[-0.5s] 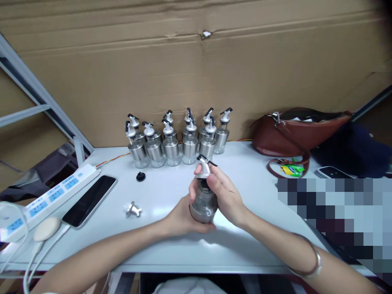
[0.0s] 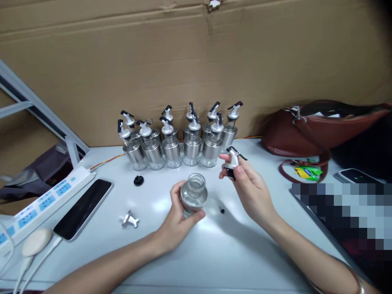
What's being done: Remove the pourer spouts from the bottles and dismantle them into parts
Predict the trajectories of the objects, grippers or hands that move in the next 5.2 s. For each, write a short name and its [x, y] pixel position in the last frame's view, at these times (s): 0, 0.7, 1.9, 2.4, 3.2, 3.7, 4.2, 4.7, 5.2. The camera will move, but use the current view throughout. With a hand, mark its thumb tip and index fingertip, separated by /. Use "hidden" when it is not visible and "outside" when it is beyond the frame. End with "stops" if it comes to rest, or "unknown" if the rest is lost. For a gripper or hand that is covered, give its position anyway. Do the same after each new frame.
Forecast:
glass bottle with steel sleeve: [194, 194] [208, 181] [232, 148] stops
silver pourer spout body: [232, 162] [233, 180] [249, 157] [214, 175] [194, 202] [197, 209] [188, 193] [188, 197] [188, 210]
black spout lever: [236, 153] [234, 180] [251, 153] [213, 169] [201, 197] [199, 195] [215, 177] [213, 177] [211, 177]
small black spout tip cap: hidden hidden hidden hidden hidden hidden [187, 181] [187, 184] [196, 196]
black rubber stopper: [230, 173] hidden hidden hidden hidden [195, 218] hidden hidden hidden
left hand: [201, 210]/[185, 184] [195, 209]/[197, 181] [197, 218]/[209, 208] [198, 209]/[198, 191] [197, 206]/[196, 214] [206, 219]/[201, 217] [193, 195]/[193, 198] [190, 197]/[194, 203] [190, 214]/[194, 217]
right hand: [235, 164]/[221, 158] [213, 185]/[222, 167] [239, 155]/[242, 142] [210, 176]/[213, 173] [200, 205]/[193, 187] [198, 200]/[193, 192] [223, 175]/[220, 182] [218, 176]/[212, 177] [207, 188]/[198, 188]

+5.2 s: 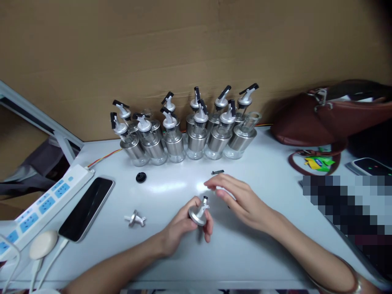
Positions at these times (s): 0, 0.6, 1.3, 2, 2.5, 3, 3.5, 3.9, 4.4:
silver pourer spout body: [198, 214] [210, 225] [218, 231] [212, 220] [207, 211] [208, 210] [212, 213] [214, 217] [216, 222]
small black spout tip cap: [205, 198] hidden hidden hidden [208, 193] [198, 198] [199, 211] hidden hidden
black rubber stopper: hidden hidden [219, 243] [211, 230] [207, 220] [217, 217] [219, 224] [221, 230] [223, 238]
left hand: [201, 220]/[204, 219] [213, 237]/[216, 228] [215, 241]/[229, 232] [208, 208]/[219, 224] [202, 202]/[206, 207] [200, 201]/[200, 196] [205, 210]/[203, 206] [206, 217]/[199, 219] [205, 214]/[206, 222]
right hand: [218, 189]/[206, 188] [212, 201]/[220, 217] [219, 199]/[232, 222] [214, 196]/[222, 216] [211, 206]/[209, 199] [211, 207]/[208, 209] [199, 221]/[207, 224] [200, 225]/[209, 233] [206, 221]/[210, 232]

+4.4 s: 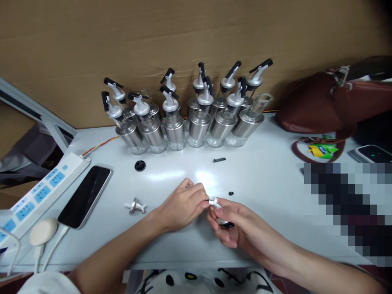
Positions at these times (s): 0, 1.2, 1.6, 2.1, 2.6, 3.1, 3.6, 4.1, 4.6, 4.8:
silver pourer spout body: [219, 209] [229, 184] [245, 187] [243, 174] [203, 183] [203, 188] [204, 199] stops
small black spout tip cap: hidden [212, 181] [235, 189] stops
black rubber stopper: [227, 225] hidden hidden hidden [196, 183] [195, 188] [196, 197] stops
left hand: [209, 202]/[208, 209] [201, 188]/[206, 188] [201, 189]/[206, 185] [202, 194]/[205, 181] [193, 185]/[199, 180] [196, 191]/[198, 187] [199, 204]/[202, 196] [199, 209]/[202, 196] [198, 202]/[196, 202] [196, 198]/[194, 200]
right hand: [210, 209]/[213, 219] [221, 182]/[217, 183] [242, 190]/[233, 190] [231, 176]/[225, 182] [204, 184]/[197, 177] [205, 187]/[204, 188] [204, 194]/[219, 214] [206, 189]/[223, 212] [204, 194]/[222, 214] [204, 197]/[217, 215]

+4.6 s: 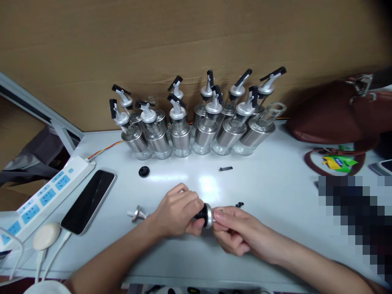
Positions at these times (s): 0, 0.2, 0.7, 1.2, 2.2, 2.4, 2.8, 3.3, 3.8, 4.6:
silver pourer spout body: [210, 216] [210, 215] [212, 211] [213, 215] [211, 215] [214, 214] [213, 213] [233, 192] [229, 191] [163, 225]
black rubber stopper: [202, 214] [202, 213] [203, 209] [206, 214] [204, 214] [205, 214] [205, 212] [174, 172] [153, 173] [151, 175]
silver pourer spout body: [137, 214] [137, 214] [137, 214] [137, 214] [137, 214] [137, 214] [137, 214] [137, 214] [137, 214] [156, 216]
left hand: [204, 218]/[202, 215] [202, 213]/[200, 213] [205, 218]/[202, 207] [208, 218]/[205, 211] [203, 209]/[194, 218] [204, 207]/[193, 220] [201, 206]/[194, 216] [175, 175]/[171, 175] [153, 174]/[154, 171] [170, 228]/[175, 209]
right hand: [211, 210]/[230, 231] [211, 213]/[224, 232] [212, 211]/[227, 231] [213, 204]/[236, 230] [214, 217]/[216, 219] [227, 213]/[215, 208] [222, 213]/[215, 207] [239, 192]/[237, 207] [238, 190]/[235, 202] [193, 275]/[171, 230]

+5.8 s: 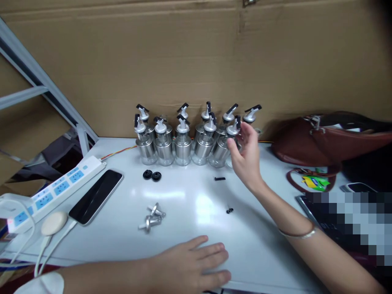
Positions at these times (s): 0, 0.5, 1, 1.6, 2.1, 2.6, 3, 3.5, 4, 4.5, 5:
glass bottle with steel sleeve: [222, 150] [230, 156] [198, 224] [196, 235] [198, 241] [196, 239] [198, 237] [195, 229] [196, 227] [195, 227] [194, 232]
silver pourer spout with black lever: [234, 128] [248, 129] [198, 175] [204, 179] [204, 178] [207, 181] [207, 179] [195, 172] [197, 170] [197, 168] [229, 187]
left hand: outside/[231, 278] [212, 252]/[203, 202] [211, 247]/[207, 212] [199, 285]/[209, 258] outside/[214, 267] outside/[211, 263] [190, 292]/[214, 246] [195, 273]/[211, 234] [195, 273]/[210, 236] [192, 275]/[212, 236] [188, 284]/[209, 243]
right hand: [228, 139]/[240, 123] [239, 138]/[240, 125] [201, 181]/[189, 169] [186, 190]/[193, 194] [193, 179]/[193, 191] [199, 172]/[201, 192] [208, 165]/[198, 183] [202, 166]/[192, 177] [205, 166]/[195, 174] [202, 159]/[192, 179] [210, 200]/[210, 188]

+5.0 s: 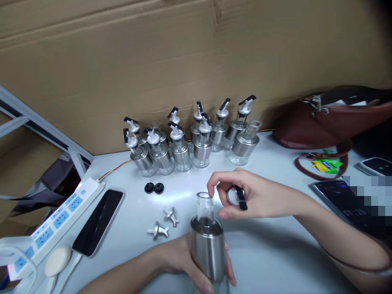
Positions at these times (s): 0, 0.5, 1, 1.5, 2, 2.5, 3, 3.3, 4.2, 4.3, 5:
glass bottle with steel sleeve: [208, 247] [218, 249] [231, 158] [224, 150] stops
silver pourer spout with black lever: [236, 196] [241, 210] [267, 150] [240, 146] [239, 144] [236, 171] [207, 219] [201, 217] [202, 224] [203, 226] [206, 233]
left hand: outside/[226, 260] [203, 254]/[231, 240] [202, 217]/[221, 226] [204, 220]/[220, 226] [204, 221]/[219, 224] [206, 222]/[220, 224] [207, 222]/[207, 229] [209, 226]/[206, 225] [198, 218]/[206, 235] [200, 217]/[201, 244] [204, 230]/[212, 244]
right hand: [218, 215]/[216, 199] [218, 227]/[231, 227] [239, 150]/[246, 150] [235, 142]/[230, 142] [231, 139]/[230, 135] [224, 161]/[232, 162] [203, 220]/[205, 215] [203, 215]/[205, 209] [200, 228]/[199, 210] [200, 230]/[201, 211] [205, 234]/[214, 223]

